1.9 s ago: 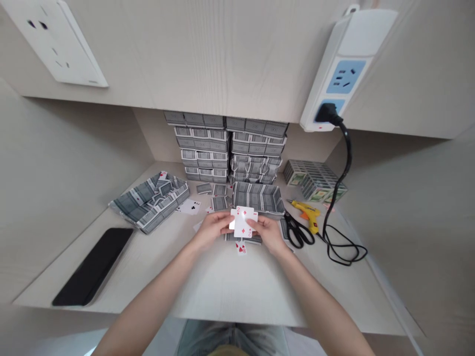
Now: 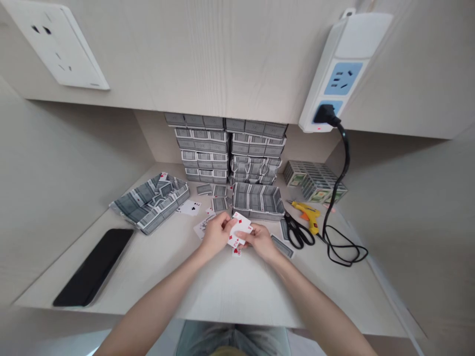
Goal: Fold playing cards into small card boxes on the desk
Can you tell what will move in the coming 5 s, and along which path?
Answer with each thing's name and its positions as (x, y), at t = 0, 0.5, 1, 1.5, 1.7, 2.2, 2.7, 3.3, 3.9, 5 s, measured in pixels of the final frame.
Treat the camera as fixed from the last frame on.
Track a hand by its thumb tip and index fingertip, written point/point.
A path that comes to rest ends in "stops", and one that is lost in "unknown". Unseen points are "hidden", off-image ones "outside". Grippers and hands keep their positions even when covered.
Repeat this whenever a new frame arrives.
left hand: (235, 221)/(230, 229) (234, 219)/(227, 235) (234, 219)/(230, 229) (234, 221)/(234, 228) (237, 223)/(234, 232) (245, 232)/(244, 239) (246, 235)/(243, 244) (242, 231)/(238, 239) (239, 228)/(237, 236) (243, 225)/(240, 238)
right hand: (239, 235)/(238, 233) (237, 237)/(236, 237) (246, 227)/(239, 226) (247, 227)/(240, 224) (248, 225)/(242, 224) (254, 225)/(251, 218) (254, 224)/(249, 218) (251, 224)/(245, 223) (251, 224)/(246, 224) (255, 218)/(247, 229)

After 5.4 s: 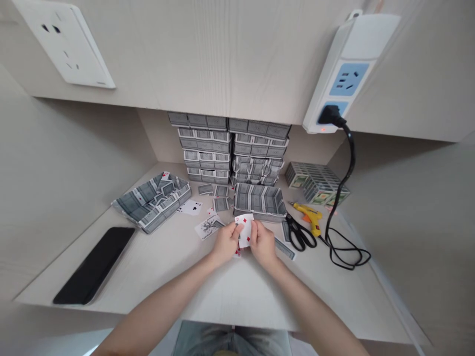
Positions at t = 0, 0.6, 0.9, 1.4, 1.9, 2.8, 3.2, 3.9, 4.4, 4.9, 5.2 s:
two of diamonds card pair: (245, 230) (241, 228) (240, 229) (241, 230) (242, 230) (242, 235) (241, 237) (242, 235) (240, 239) stops
left hand: (243, 226)/(241, 237) (235, 219)/(236, 216) (233, 219)/(235, 220) (232, 224)/(235, 225) (233, 222)/(236, 220) (237, 223)/(239, 223) (235, 223)/(238, 225) (239, 225)/(241, 229) (241, 226)/(237, 234) (243, 228)/(238, 238) (241, 228)/(236, 240)
right hand: (252, 224)/(248, 231) (247, 222)/(244, 219) (247, 224)/(244, 219) (249, 225)/(245, 226) (250, 224)/(246, 225) (251, 225)/(249, 226) (250, 225)/(249, 226) (249, 223)/(250, 231) (245, 229)/(246, 234) (244, 232)/(244, 237) (243, 234)/(243, 238)

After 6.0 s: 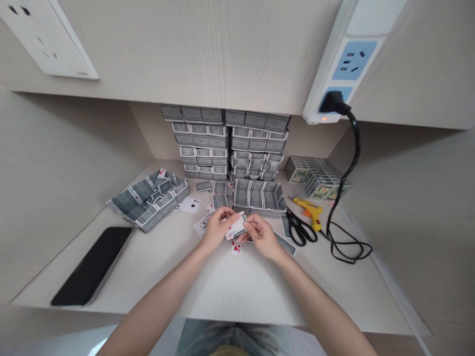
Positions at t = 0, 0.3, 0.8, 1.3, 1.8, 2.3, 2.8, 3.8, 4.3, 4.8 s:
two of diamonds card pair: (237, 226) (238, 219) (241, 219) (238, 220) (238, 226) (236, 229) (237, 230) (240, 234) stops
left hand: (238, 217)/(235, 218) (240, 220)/(236, 216) (235, 213)/(235, 214) (231, 218)/(235, 215) (232, 218)/(235, 220) (230, 219)/(234, 220) (231, 221)/(234, 222) (239, 222)/(241, 227) stops
right hand: (244, 224)/(246, 227) (248, 220)/(251, 222) (249, 218)/(251, 222) (246, 219)/(246, 216) (246, 220)/(246, 221) (245, 222)/(245, 222) (245, 225)/(246, 222) (244, 223)/(235, 229) (242, 225)/(234, 230) (243, 225)/(234, 223)

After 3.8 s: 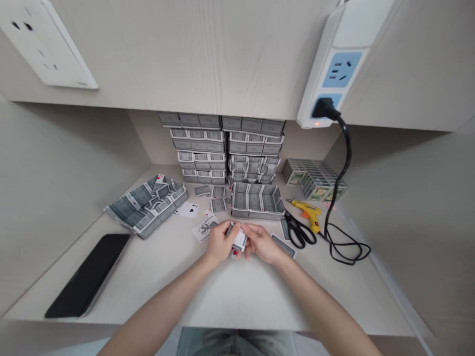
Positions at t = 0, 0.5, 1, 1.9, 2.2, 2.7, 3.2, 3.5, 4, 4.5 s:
two of diamonds card pair: (239, 238) (239, 239) (238, 238) (237, 236) (236, 236) (238, 223) (237, 227) (240, 231) (252, 219) (246, 224)
left hand: (237, 226)/(240, 231) (239, 226)/(240, 233) (241, 225)/(242, 229) (237, 223)/(241, 229) (235, 220)/(240, 229) (237, 223)/(237, 211) (228, 221)/(236, 214) (234, 226)/(244, 220) (225, 216)/(223, 212) (243, 236)/(239, 237)
right hand: (243, 227)/(234, 233) (241, 229)/(232, 234) (241, 229)/(233, 227) (238, 234)/(232, 239) (238, 233)/(232, 236) (241, 226)/(240, 229) (239, 236)/(239, 233) (239, 239)/(238, 230) (255, 217)/(251, 216) (247, 223)/(245, 216)

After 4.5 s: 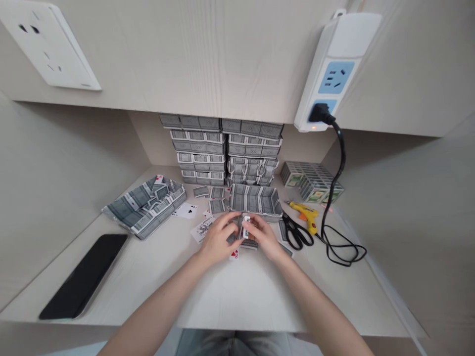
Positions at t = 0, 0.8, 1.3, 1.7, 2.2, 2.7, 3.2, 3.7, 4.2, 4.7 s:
left hand: (241, 237)/(238, 238) (236, 239)/(235, 238) (243, 245)/(239, 240) (243, 243)/(240, 239) (245, 247)/(240, 245) (244, 236)/(249, 237) (235, 232)/(235, 211) (232, 234)/(238, 214) stops
right hand: (246, 224)/(244, 217) (243, 226)/(240, 223) (241, 230)/(239, 225) (240, 231)/(241, 228) (242, 232)/(241, 228) (238, 243)/(240, 218) (249, 225)/(243, 218) (244, 226)/(241, 226) (243, 227)/(247, 233) (247, 221)/(245, 228)

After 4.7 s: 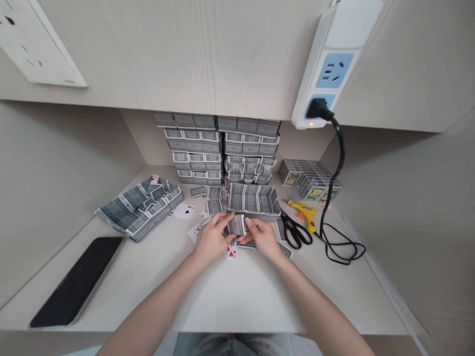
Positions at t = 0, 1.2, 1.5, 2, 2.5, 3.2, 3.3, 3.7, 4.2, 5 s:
two of diamonds card pair: (237, 225) (234, 219) (199, 210) (198, 211) (198, 211) (213, 214) (217, 228) stops
joker card: (196, 231) (196, 231) (196, 231) (206, 226) (223, 230) (232, 239) (232, 239) (232, 241) (231, 242) (241, 237)
black two playing card: (183, 211) (183, 211) (183, 211) (183, 211) (183, 211) (186, 209) (186, 208) (192, 210) (194, 213) (199, 216)
left hand: (231, 235)/(235, 215) (232, 232)/(229, 210) (203, 215)/(198, 203) (203, 239)/(200, 221) (226, 237)/(221, 238) (204, 216)/(200, 212) (200, 214)/(199, 210) (201, 216)/(193, 206) (203, 217)/(191, 203) (208, 226)/(192, 203)
right hand: (245, 221)/(243, 228) (254, 218)/(247, 234) (245, 225)/(246, 234) (245, 228)/(243, 232) (235, 235)/(236, 231) (236, 233)/(238, 239) (237, 233)/(239, 240) (236, 234)/(238, 242) (236, 234)/(237, 241) (239, 228)/(240, 233)

